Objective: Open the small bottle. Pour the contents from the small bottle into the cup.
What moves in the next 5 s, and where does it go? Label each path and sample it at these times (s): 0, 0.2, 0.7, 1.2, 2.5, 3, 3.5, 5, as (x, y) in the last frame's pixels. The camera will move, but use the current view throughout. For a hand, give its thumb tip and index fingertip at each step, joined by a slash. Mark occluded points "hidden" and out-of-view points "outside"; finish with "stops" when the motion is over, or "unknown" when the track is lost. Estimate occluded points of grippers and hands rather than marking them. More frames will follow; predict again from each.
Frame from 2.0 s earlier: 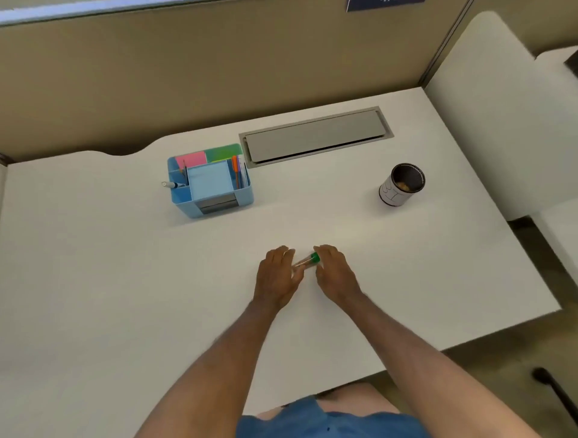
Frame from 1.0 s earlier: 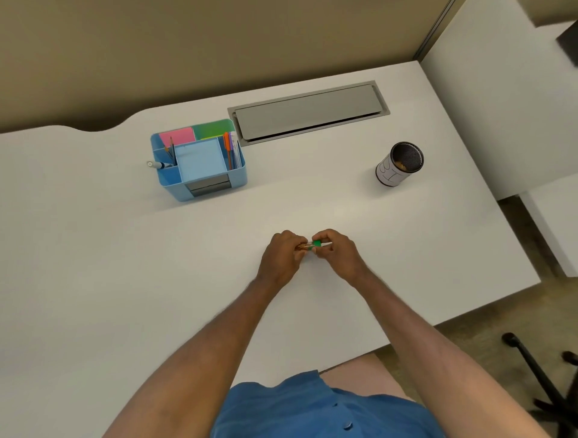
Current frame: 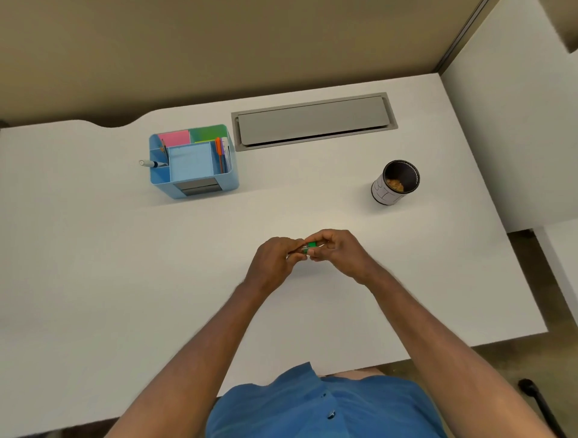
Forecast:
small clear bottle: (300, 250) (300, 249) (298, 249) (294, 248) (296, 239) (354, 217) (422, 191) (405, 182)
green bottle cap: (312, 245) (312, 243) (310, 245) (305, 244) (313, 256) stops
left hand: (304, 253)/(305, 249) (305, 250)/(306, 246) (305, 252)/(306, 245) (300, 252)/(301, 244) (302, 246)/(299, 233) (357, 223)/(359, 209) (392, 207)/(378, 169) (399, 195)/(392, 161)
right hand: (310, 251)/(306, 244) (309, 251)/(306, 241) (306, 254)/(304, 244) (302, 252)/(300, 242) (318, 255)/(320, 238) (359, 222)/(362, 209) (417, 194)/(421, 182) (405, 190)/(404, 177)

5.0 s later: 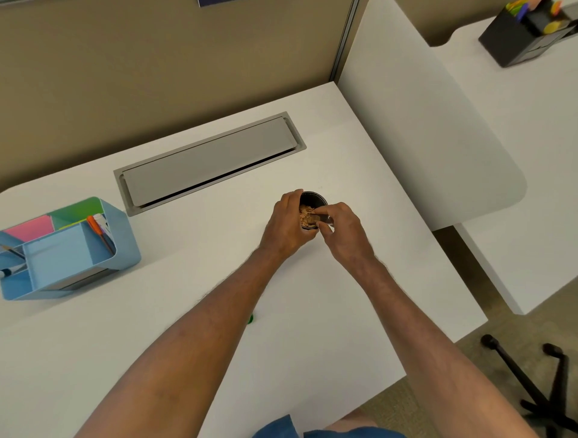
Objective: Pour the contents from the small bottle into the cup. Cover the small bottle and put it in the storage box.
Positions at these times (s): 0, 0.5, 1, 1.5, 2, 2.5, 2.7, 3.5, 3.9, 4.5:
small clear bottle: (319, 218) (317, 221) (252, 292) (188, 340) (140, 385) (102, 408) (94, 412) (86, 417) (87, 417) (72, 405)
green bottle cap: (250, 319) (250, 319) (250, 319) (223, 328) (188, 340) (123, 381) (118, 390) (114, 393) (114, 395) (97, 382)
left hand: (318, 229)/(302, 193) (306, 240)/(277, 200) (252, 296)/(252, 284) (200, 343)/(198, 329) (152, 386)/(147, 374) (117, 407)/(110, 392) (111, 412)/(102, 393) (104, 420)/(95, 400) (106, 419)/(97, 398) (88, 404)/(81, 385)
right hand: (321, 225)/(317, 210) (322, 230)/(326, 221) (254, 306)/(253, 294) (243, 340)/(238, 317) (171, 359)/(172, 341) (122, 399)/(125, 384) (118, 411)/(108, 386) (113, 414)/(104, 393) (113, 416)/(105, 391) (89, 404)/(87, 381)

